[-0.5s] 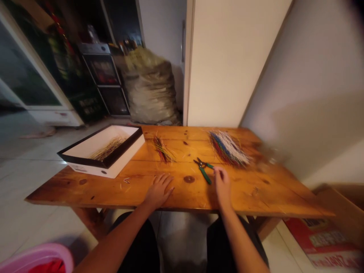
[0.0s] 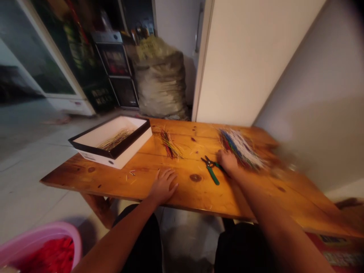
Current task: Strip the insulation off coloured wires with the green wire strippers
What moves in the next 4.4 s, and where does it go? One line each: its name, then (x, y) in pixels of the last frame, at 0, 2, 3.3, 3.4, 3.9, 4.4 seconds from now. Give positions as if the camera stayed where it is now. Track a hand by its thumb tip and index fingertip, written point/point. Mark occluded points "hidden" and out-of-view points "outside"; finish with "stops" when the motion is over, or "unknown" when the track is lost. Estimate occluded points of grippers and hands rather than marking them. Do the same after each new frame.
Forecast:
green-handled wire strippers: (210, 167) (210, 167) (210, 167) (210, 167) (210, 163) (214, 159)
thin yellow wire: hidden hidden (202, 161) (188, 169) (180, 150) (180, 152)
left hand: (178, 184)/(179, 175) (175, 183)/(178, 177) (175, 176)/(176, 170) (176, 173)/(178, 167) (180, 152)/(183, 151) (177, 152)/(180, 150)

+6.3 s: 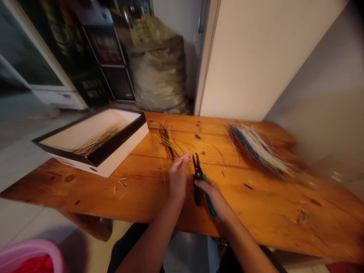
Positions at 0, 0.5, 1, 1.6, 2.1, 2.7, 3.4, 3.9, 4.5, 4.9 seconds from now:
green-handled wire strippers: (200, 178) (197, 180) (197, 179) (199, 179) (209, 177) (208, 174) (200, 183) (199, 184) (196, 186) (194, 186)
thin yellow wire: (189, 155) (189, 156) (180, 157) (187, 153) (191, 158) (188, 159) (187, 159) (192, 162) stops
left hand: (188, 157)/(190, 153) (188, 158)/(190, 154) (172, 152)/(179, 158) (187, 158)/(185, 169) (192, 161)/(188, 169) (191, 159)/(187, 168) (187, 159)/(182, 169) (192, 162)/(187, 172) stops
right hand: (195, 181)/(196, 183) (193, 180)/(197, 188) (194, 179)/(197, 189) (199, 184)/(198, 186) (206, 181)/(205, 178) (205, 175)/(203, 177) (203, 185)/(198, 184) (203, 186)/(198, 185) (201, 186)/(198, 185) (197, 185)/(201, 190)

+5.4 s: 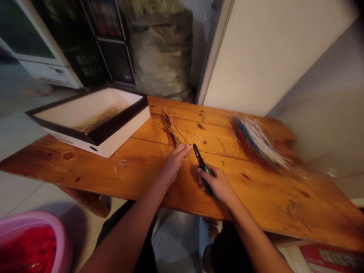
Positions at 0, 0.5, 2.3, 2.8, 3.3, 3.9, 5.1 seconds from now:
green-handled wire strippers: (203, 167) (226, 159) hidden (203, 168) (203, 168) (208, 164) (205, 164)
thin yellow wire: (190, 146) (175, 139) (178, 142) (191, 148) (191, 148) (187, 146) (188, 149)
left hand: (190, 146)/(190, 153) (171, 138)/(175, 141) (177, 141)/(176, 153) (191, 148)/(189, 158) (191, 147)/(187, 158) (184, 145)/(182, 156) (186, 149)/(183, 160)
right hand: (197, 169)/(201, 178) (219, 160)/(217, 163) unknown

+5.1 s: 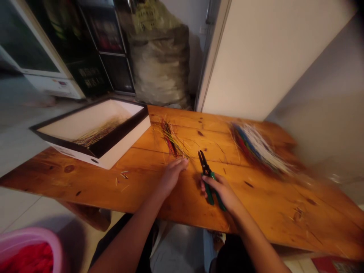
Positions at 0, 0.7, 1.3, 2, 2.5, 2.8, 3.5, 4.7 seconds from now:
green-handled wire strippers: (208, 174) (207, 173) (206, 174) (201, 178) stops
right hand: (202, 175)/(204, 184) (202, 176)/(204, 183) (201, 177)/(203, 183) (195, 181)/(199, 189) (195, 181)/(200, 189) (196, 182)/(200, 189) (195, 184)/(198, 190) (195, 185)/(197, 189)

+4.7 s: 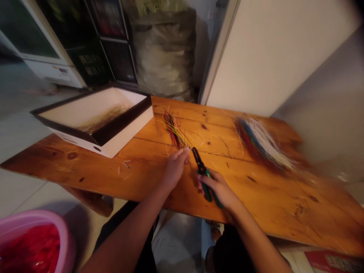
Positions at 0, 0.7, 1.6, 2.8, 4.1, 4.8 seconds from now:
green-handled wire strippers: (202, 171) (210, 167) (205, 167) (207, 157) (210, 166) (211, 167)
thin yellow wire: (191, 149) (191, 151) (189, 147) (194, 143) (199, 146) (200, 145)
left hand: (188, 147)/(184, 161) (190, 150)/(184, 163) (182, 143)/(191, 146) (195, 141)/(192, 149) (199, 143)/(191, 156) (200, 144)/(192, 157)
right hand: (198, 176)/(199, 180) (204, 172)/(207, 175) (201, 171)/(204, 176) (203, 161)/(204, 165) (205, 170)/(200, 169) (205, 170)/(204, 172)

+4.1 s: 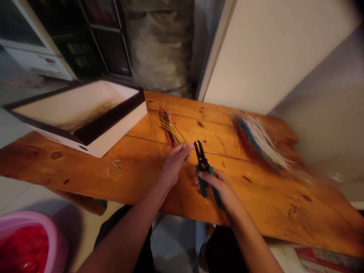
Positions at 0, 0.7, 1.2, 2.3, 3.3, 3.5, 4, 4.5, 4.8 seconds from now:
green-handled wire strippers: (204, 168) (205, 169) (205, 169) (204, 168) (200, 164) (199, 164) (197, 163) (195, 159) (202, 161)
thin yellow wire: (193, 146) (194, 146) (194, 145) (193, 145) (189, 140) (191, 140) (183, 143) (175, 145) (181, 144)
left hand: (192, 144)/(184, 157) (194, 145)/(186, 158) (194, 146)/(190, 158) (192, 145)/(188, 158) (184, 143)/(190, 138) (192, 146)/(191, 138) (180, 139)/(177, 151) (172, 139)/(169, 150) (179, 140)/(181, 148)
right hand: (198, 173)/(194, 171) (199, 173)/(198, 174) (199, 174)/(198, 175) (199, 172)/(200, 177) (195, 167)/(196, 172) (194, 168)/(196, 173) (195, 168)/(195, 172) (192, 164)/(193, 164) (199, 166)/(199, 166)

